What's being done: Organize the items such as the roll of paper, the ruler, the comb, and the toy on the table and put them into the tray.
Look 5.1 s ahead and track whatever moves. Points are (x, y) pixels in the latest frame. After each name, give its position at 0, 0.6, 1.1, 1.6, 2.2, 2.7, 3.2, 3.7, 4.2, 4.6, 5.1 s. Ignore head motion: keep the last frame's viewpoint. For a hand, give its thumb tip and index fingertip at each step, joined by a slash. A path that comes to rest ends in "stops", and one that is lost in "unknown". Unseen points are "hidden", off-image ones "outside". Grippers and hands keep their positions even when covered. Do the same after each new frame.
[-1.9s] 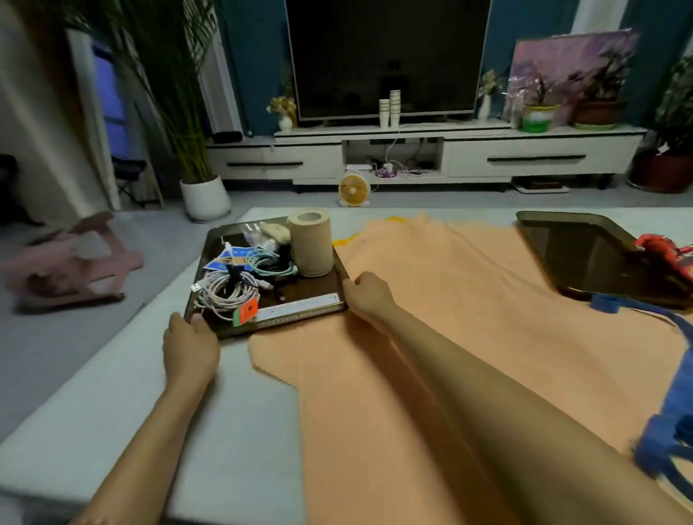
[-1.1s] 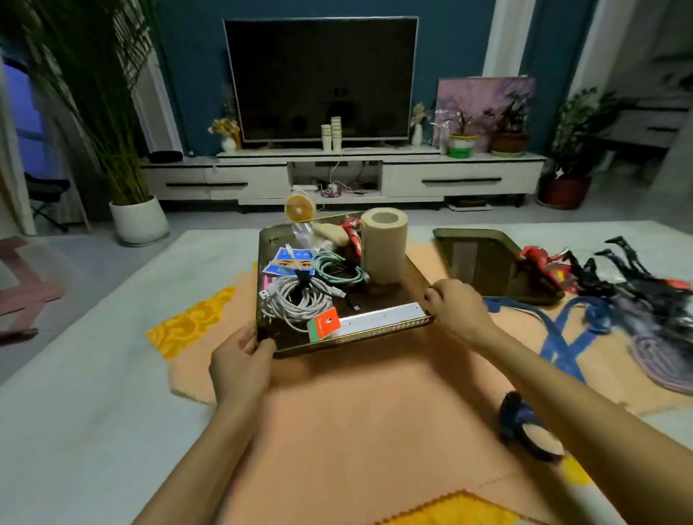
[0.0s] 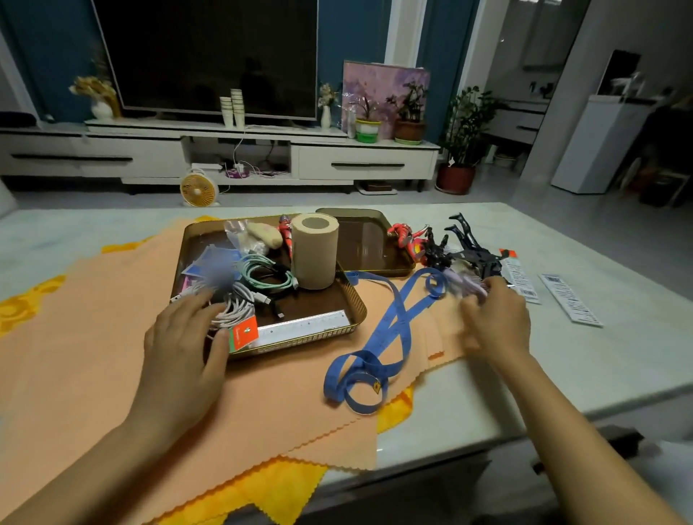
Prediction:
purple hairbrush comb: (466, 284) (202, 257) (208, 245) (221, 244) stops
ruler in pale green-tabbed packet: (570, 299) (570, 299) (570, 299) (570, 299) (567, 292) (566, 285) (328, 290) (290, 326) (280, 329) stops
ruler in orange-tabbed packet: (519, 277) (519, 277) (519, 277) (519, 277) (519, 277) (519, 277) (519, 277) (519, 277) (515, 272) (513, 269) (545, 300)
left hand: (222, 332)/(222, 309) (237, 310)/(234, 279) (232, 294)/(226, 269) (282, 264)/(284, 257) (459, 349)/(452, 333) (460, 343)/(458, 327) (271, 314)/(282, 293) (265, 314)/(274, 310) (376, 299)/(376, 288) (458, 335)/(452, 320) (455, 331)/(452, 316)
right hand: (471, 293)/(482, 288) (224, 248)/(221, 228) (222, 242)/(218, 243) (478, 256)/(462, 244) (554, 308)/(578, 299) (603, 303)/(593, 301) (364, 265)/(356, 264) (313, 295)/(306, 302) (503, 260)/(492, 243) (527, 301)/(519, 282) (549, 326)/(570, 326)

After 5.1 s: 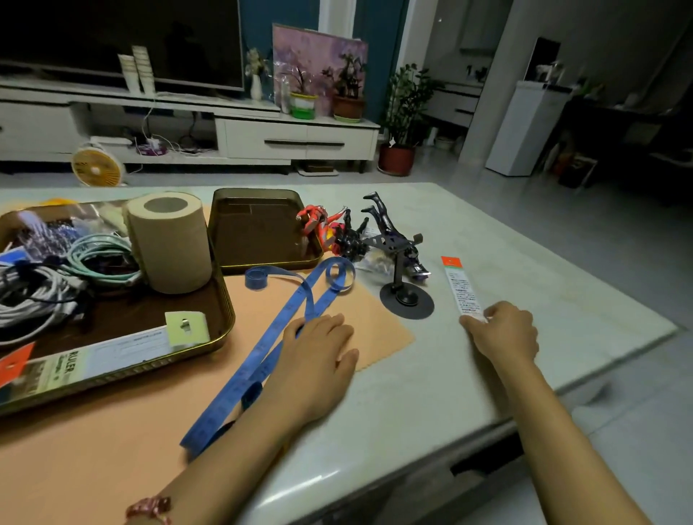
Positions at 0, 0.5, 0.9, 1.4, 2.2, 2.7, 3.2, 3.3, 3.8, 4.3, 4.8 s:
ruler in orange-tabbed packet: (463, 290) (497, 236) (105, 287) (28, 367) outside stops
blue measuring tape: (276, 341) (276, 341) (276, 341) (276, 341) (273, 363) (281, 360) (149, 448) (160, 463) (178, 460) outside outside
left hand: (357, 337)/(358, 317) (357, 335)/(353, 326) (240, 358)/(256, 327) (46, 351)/(76, 331) (81, 371)/(115, 353) (87, 361)/(106, 365) (141, 387)/(143, 352) (143, 409)/(161, 407) (12, 414)/(79, 391) outside outside/(3, 404)
right hand: (467, 319)/(488, 317) (502, 278)/(489, 269) (254, 288)/(241, 283) (164, 315)/(146, 318) (308, 281)/(302, 264) (288, 275)/(287, 274) (147, 354)/(130, 355) (176, 349)/(149, 347) (199, 385)/(200, 363) outside outside/(7, 382)

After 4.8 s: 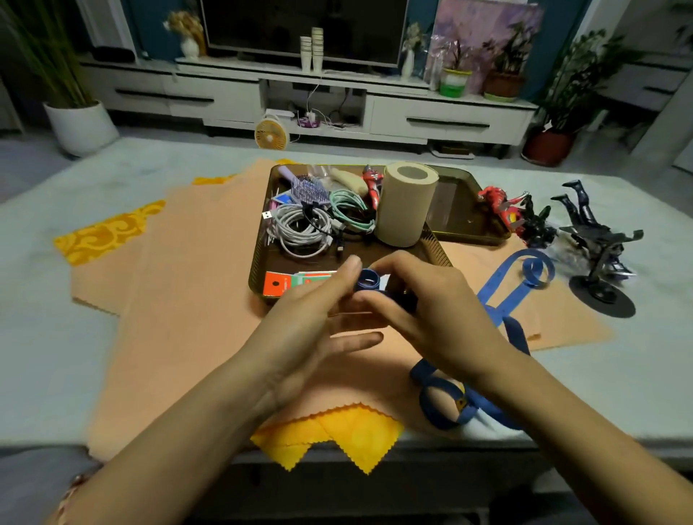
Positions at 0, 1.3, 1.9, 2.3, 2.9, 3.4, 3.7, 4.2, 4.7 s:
blue measuring tape: (370, 284) (375, 306) (369, 319) (369, 322) (358, 335) (363, 320) (357, 333) (362, 328) (363, 321)
left hand: (364, 264)/(394, 287) (373, 299)/(379, 333) (371, 314)/(375, 342) (377, 314)/(371, 344) (361, 318)/(363, 358) (370, 307)/(375, 351) (363, 315)/(365, 360) (370, 314)/(361, 361) (364, 314)/(365, 352)
right hand: (354, 293)/(366, 277) (353, 315)/(372, 297) (342, 334)/(362, 304) (335, 338)/(362, 310) (342, 349)/(340, 324) (337, 332)/(362, 314) (340, 346)/(342, 322) (331, 342)/(355, 317) (332, 331)/(350, 304)

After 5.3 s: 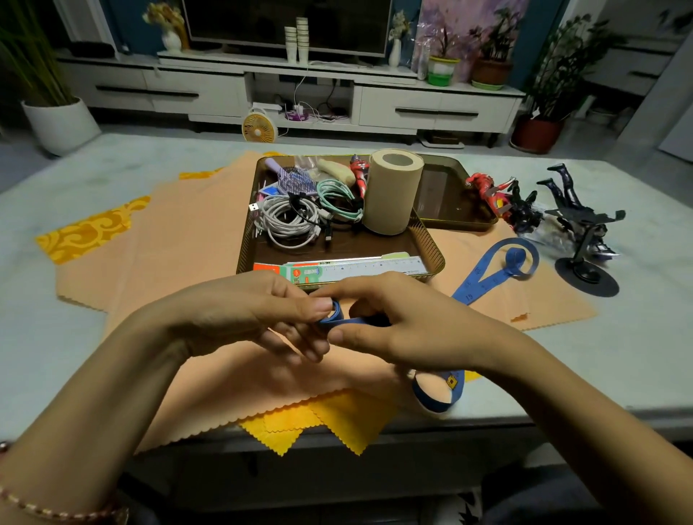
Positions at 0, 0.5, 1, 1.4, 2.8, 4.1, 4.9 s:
blue measuring tape: (331, 314) (337, 304) (335, 310) (336, 309) (327, 322) (320, 299) (323, 292)
left hand: (341, 310)/(334, 344) (346, 298)/(343, 332) (342, 307)/(340, 341) (340, 301)/(338, 341) (335, 310)/(331, 343) (329, 289)/(331, 322) (331, 289)/(332, 314)
right hand: (323, 331)/(298, 301) (316, 324)/(319, 292) (316, 338)/(310, 300) (315, 333)/(316, 296) (311, 338)/(306, 309) (307, 327)/(308, 285) (301, 312)/(321, 286)

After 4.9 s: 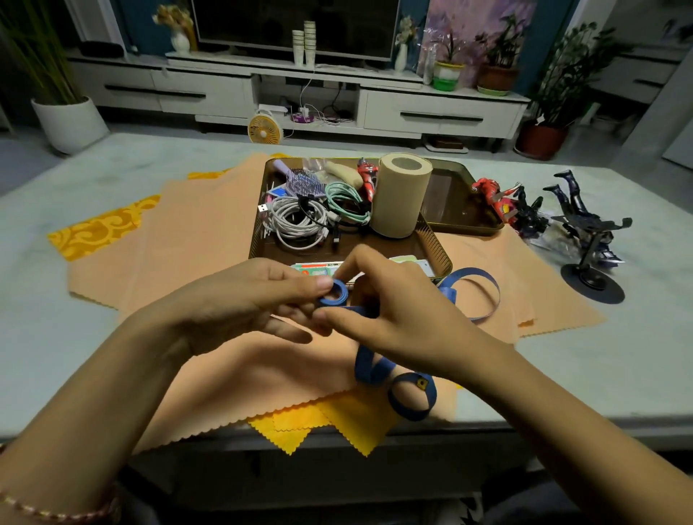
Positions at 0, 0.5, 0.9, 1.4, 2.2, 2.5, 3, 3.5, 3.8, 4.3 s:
blue measuring tape: (335, 293) (323, 303) (340, 291) (338, 297) (342, 297) (343, 293) (343, 298) (329, 302) (341, 289) (328, 295)
left hand: (345, 290)/(342, 315) (332, 297)/(332, 324) (345, 288)/(347, 324) (341, 298)/(343, 322) (347, 293)/(348, 321) (345, 288)/(355, 308) (344, 291)/(347, 317) (337, 294)/(340, 317) (342, 280)/(349, 301) (334, 293)/(339, 319)
right hand: (313, 312)/(333, 287) (325, 327)/(303, 295) (321, 318)/(329, 280) (317, 323)/(312, 286) (316, 321)/(334, 281) (312, 317)/(337, 284) (311, 322)/(335, 287) (315, 328)/(308, 280) (308, 309)/(333, 275) (316, 321)/(308, 273)

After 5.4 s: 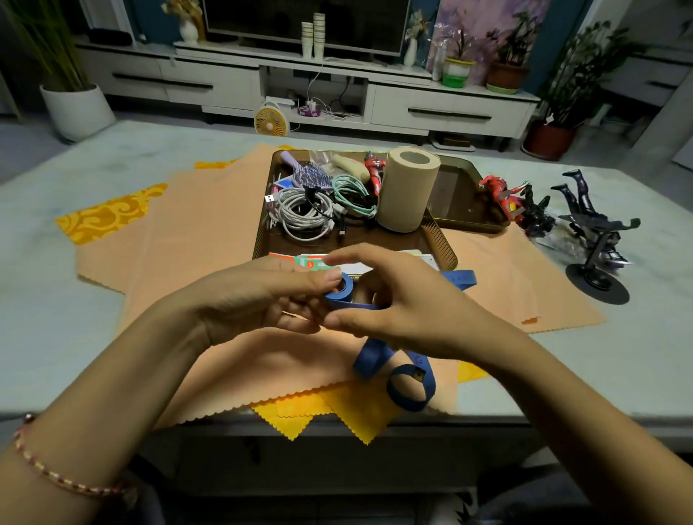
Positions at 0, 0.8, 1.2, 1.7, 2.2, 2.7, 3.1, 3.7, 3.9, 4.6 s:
left hand: (346, 278)/(351, 303) (347, 280)/(350, 304) (343, 277)/(351, 298) (348, 285)/(349, 304) (338, 290)/(332, 283) (342, 289)/(353, 281) (337, 289)/(348, 281) (331, 289)/(345, 278) (329, 289)/(339, 277) (334, 298)/(347, 283)
right hand: (321, 319)/(319, 273) (314, 307)/(346, 275) (322, 301)/(342, 277) (321, 298)/(342, 271) (329, 315)/(310, 267) (323, 309)/(346, 272) (323, 310)/(343, 286) (321, 316)/(350, 275) (331, 329)/(320, 286) (320, 319)/(343, 278)

